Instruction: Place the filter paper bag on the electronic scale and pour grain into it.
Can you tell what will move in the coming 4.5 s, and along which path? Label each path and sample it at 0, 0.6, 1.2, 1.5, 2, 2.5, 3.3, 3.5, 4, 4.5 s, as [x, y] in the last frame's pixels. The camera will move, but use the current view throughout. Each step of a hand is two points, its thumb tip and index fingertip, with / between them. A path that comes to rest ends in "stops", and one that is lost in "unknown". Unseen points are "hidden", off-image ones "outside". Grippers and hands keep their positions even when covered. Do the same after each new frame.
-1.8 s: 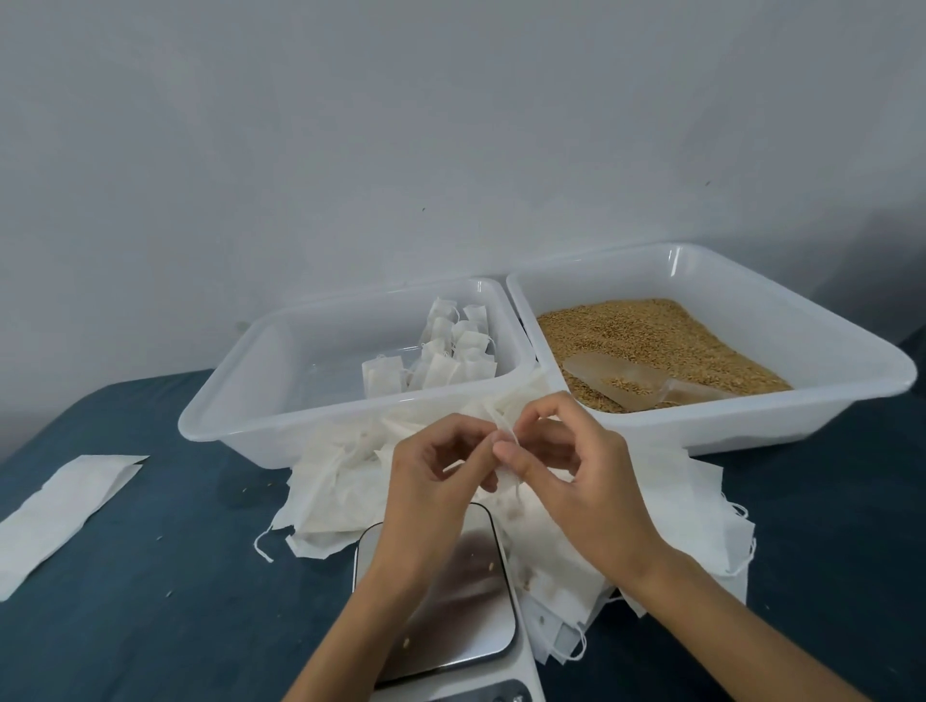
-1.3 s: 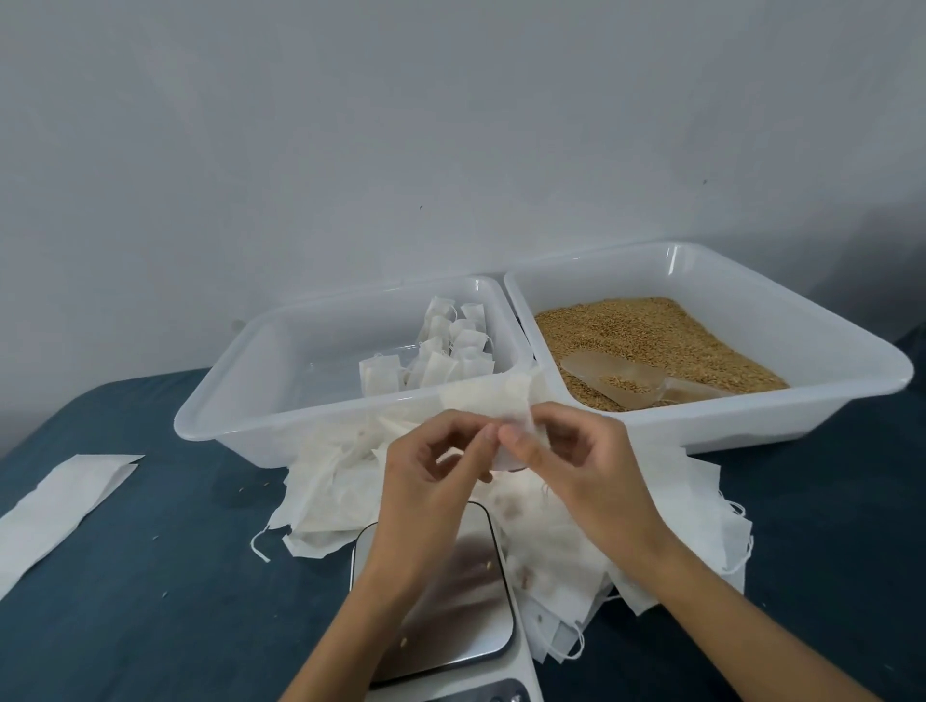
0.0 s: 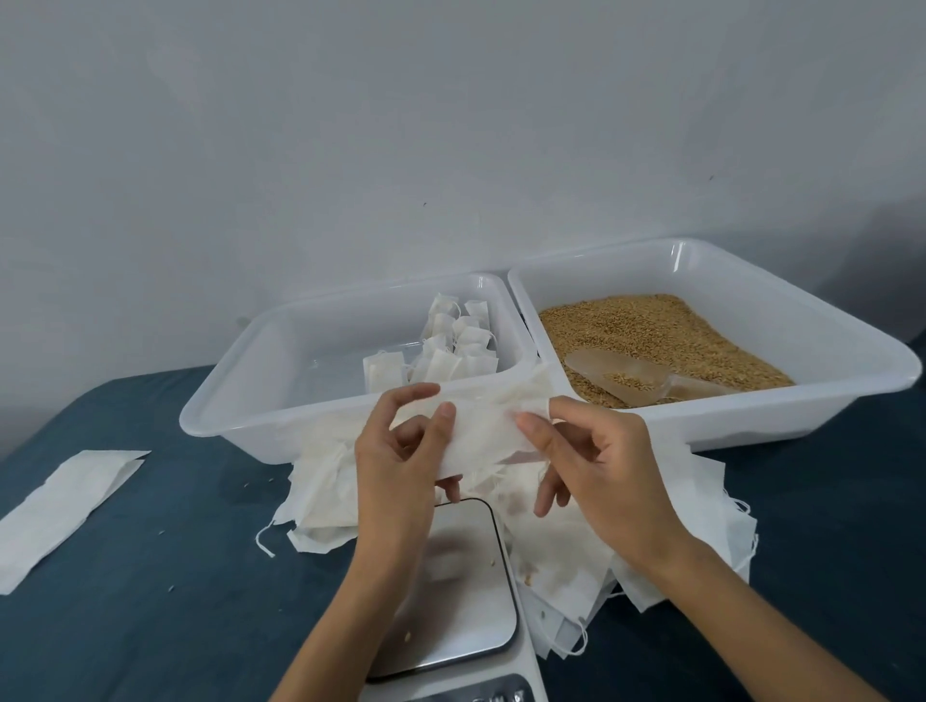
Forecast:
white drawstring filter paper bag: [489, 423] [497, 438] [464, 472] [442, 485] [446, 483] [447, 485] [443, 520] [440, 517] [450, 521] [456, 526]
clear plastic scoop: [637, 378] [637, 378] [637, 378] [628, 372] [645, 337] [640, 354] [560, 378] [543, 405] [531, 421] [527, 423]
left hand: [442, 406]/[443, 397] [518, 470]/[501, 385] [503, 469]/[499, 429] [492, 464]/[477, 424] [493, 475]/[481, 436] [498, 480]/[482, 448] [497, 524]/[486, 484] [493, 516]/[479, 478] [505, 520]/[490, 478] [502, 522]/[487, 472]
right hand: [523, 414]/[556, 460] [551, 393]/[523, 438] [613, 327]/[615, 321] [661, 403]/[683, 391] [684, 335]/[691, 332] [675, 365]/[675, 355] [629, 375]/[591, 359] [612, 386]/[568, 359] [632, 382]/[559, 360] [618, 375]/[556, 355]

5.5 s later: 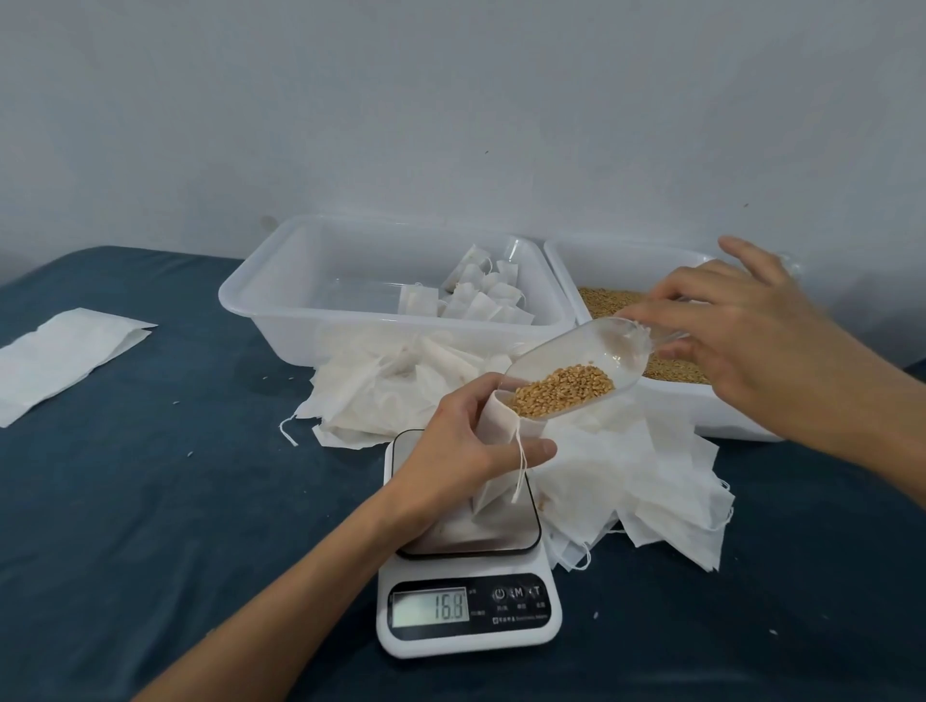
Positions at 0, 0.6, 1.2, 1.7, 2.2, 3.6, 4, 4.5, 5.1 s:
white drawstring filter paper bag: [501, 441] [500, 443] [500, 443] [500, 442] [500, 442] [500, 439] [506, 436] [458, 381] [411, 329]
clear plastic scoop: [586, 369] [583, 370] [581, 369] [581, 368] [582, 369] [581, 369] [599, 348] [640, 351] [727, 348]
left hand: [550, 450]/[536, 392] [553, 447]/[539, 383] [551, 447]/[536, 384] [547, 448]/[538, 386] [550, 446]/[539, 386] [545, 442]/[535, 385] [538, 438]/[535, 404] [459, 334]/[479, 370] [368, 308]/[356, 316]
right hand: [674, 347]/[630, 314] [669, 346]/[629, 316] [672, 344]/[628, 314] [669, 344]/[628, 312] [674, 347]/[629, 315] [678, 352]/[632, 320] [662, 358]/[638, 333] [668, 371]/[672, 374] [592, 315]/[583, 302]

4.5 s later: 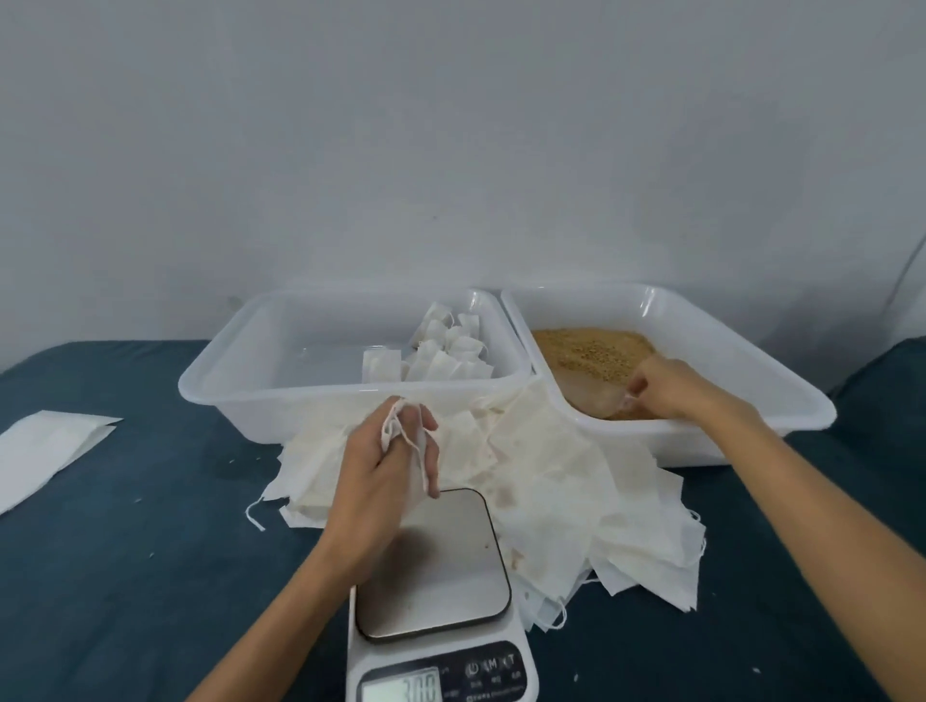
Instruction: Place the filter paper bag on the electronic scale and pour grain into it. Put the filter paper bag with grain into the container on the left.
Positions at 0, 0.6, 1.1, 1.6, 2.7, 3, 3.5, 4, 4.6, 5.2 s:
white drawstring filter paper bag: [411, 452] [370, 400] [349, 373] hidden [352, 375] stops
white drawstring filter paper bag: hidden hidden hidden hidden [469, 402] [464, 431] [476, 422] [474, 418] [474, 413] [465, 393]
clear plastic scoop: [596, 392] [615, 392] stops
left hand: [411, 403]/[432, 437] [333, 379]/[321, 388] [353, 376]/[349, 380] [417, 364]/[422, 359] [449, 402]/[449, 427] [466, 410]/[464, 429] [465, 414]/[468, 413] [464, 406]/[452, 376] [464, 405]/[452, 374] [460, 401]/[455, 398]
right hand: [629, 407]/[633, 409] [541, 366]/[531, 354] [547, 363]/[538, 351] [548, 362]/[539, 352] [504, 390]/[521, 357] [456, 429]/[483, 422] [468, 411]/[494, 407] [491, 408]/[504, 409] [489, 409]/[480, 418] [494, 399]/[496, 394]

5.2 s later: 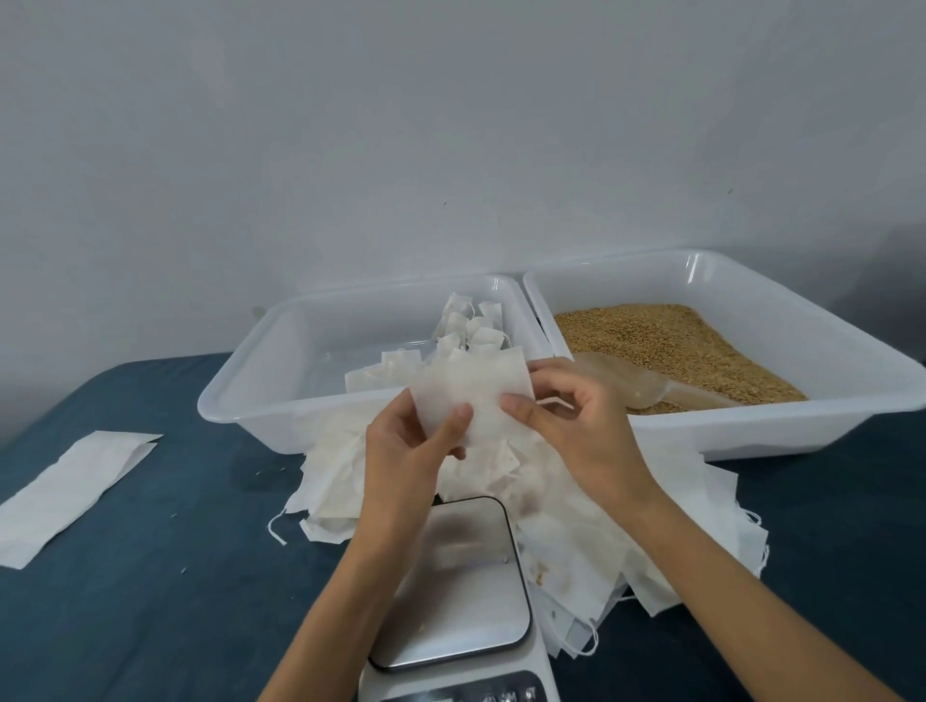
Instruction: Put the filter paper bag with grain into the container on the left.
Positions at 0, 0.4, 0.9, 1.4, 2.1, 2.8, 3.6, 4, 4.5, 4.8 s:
white drawstring filter paper bag: [472, 395] [471, 397] [471, 408] [465, 410] [475, 415] [473, 434] [465, 468] [466, 469] [498, 499] [475, 473]
clear plastic scoop: [639, 384] [639, 384] [639, 384] [639, 384] [639, 384] [633, 381] [707, 370] [672, 374] [667, 360] [654, 352]
left hand: [466, 404]/[462, 400] [453, 399]/[457, 410] [428, 390]/[442, 408] [431, 392]/[429, 378] [419, 385]/[417, 368] [501, 454]/[503, 407] [516, 478]/[510, 446] [520, 480]/[514, 443] [549, 505]/[542, 472] [525, 478]/[522, 444]
right hand: [502, 400]/[505, 393] [517, 380]/[522, 394] [515, 386]/[518, 392] [490, 403]/[499, 431] [513, 380]/[538, 425] [645, 381]/[659, 357] [777, 348]/[752, 337] [718, 390]/[711, 369] [715, 385]/[711, 362] [708, 375]/[693, 353]

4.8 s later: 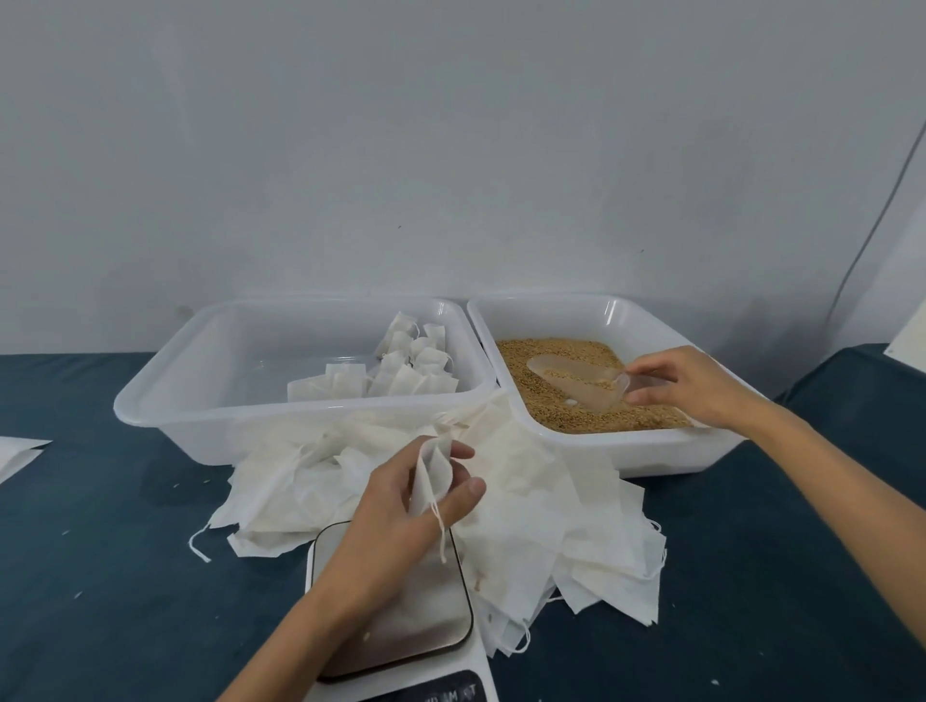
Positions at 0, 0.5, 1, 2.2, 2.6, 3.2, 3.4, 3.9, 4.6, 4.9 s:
white drawstring filter paper bag: [430, 482] [427, 489] [438, 501] [432, 499] [429, 494] stops
clear plastic scoop: [583, 381] [519, 434] [516, 443] [498, 440] [491, 432] stops
left hand: [478, 486]/[473, 456] [469, 483]/[456, 468] [481, 499]/[471, 455] [487, 501]/[469, 463] [482, 504]/[461, 459] [481, 497]/[460, 459] stops
right hand: [624, 403]/[613, 384] [576, 439]/[552, 408] [568, 436]/[538, 402] [550, 416]/[530, 392] [549, 405]/[526, 379] [551, 398]/[524, 372] [551, 395]/[525, 373] [552, 392]/[527, 371] [553, 386]/[530, 367] [549, 385]/[530, 363]

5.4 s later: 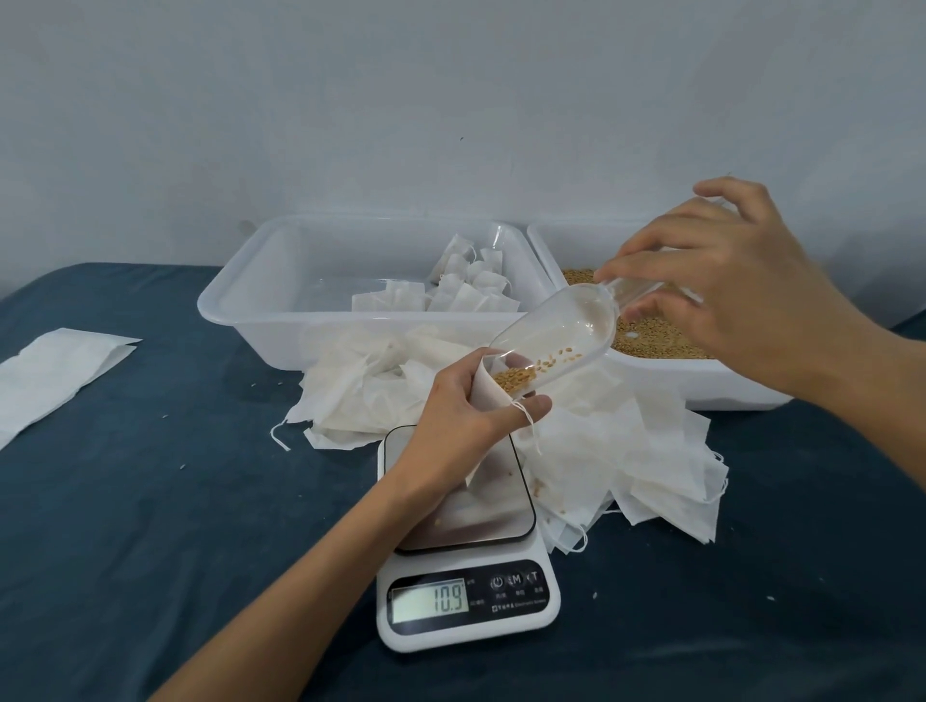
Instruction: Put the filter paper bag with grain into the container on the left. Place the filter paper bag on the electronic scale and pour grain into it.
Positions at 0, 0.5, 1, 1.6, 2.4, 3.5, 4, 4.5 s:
white drawstring filter paper bag: [491, 402] [489, 404] [488, 410] [487, 414] [487, 415] [455, 365] [322, 285] [333, 308]
clear plastic scoop: [558, 337] [557, 334] [552, 336] [550, 335] [548, 330] [620, 337] [682, 342] [682, 342]
left hand: [544, 405]/[528, 373] [539, 397]/[525, 373] [540, 402]/[525, 375] [538, 399]/[521, 360] [538, 402]/[516, 355] [456, 312]/[480, 331] [314, 260]/[327, 270] [336, 310]/[324, 318]
right hand: [631, 295]/[613, 274] [631, 288]/[611, 269] [632, 292]/[608, 270] [629, 291]/[605, 270] [629, 277]/[605, 263] [661, 353]/[663, 344] [563, 296]/[557, 305] [574, 292]/[567, 302]

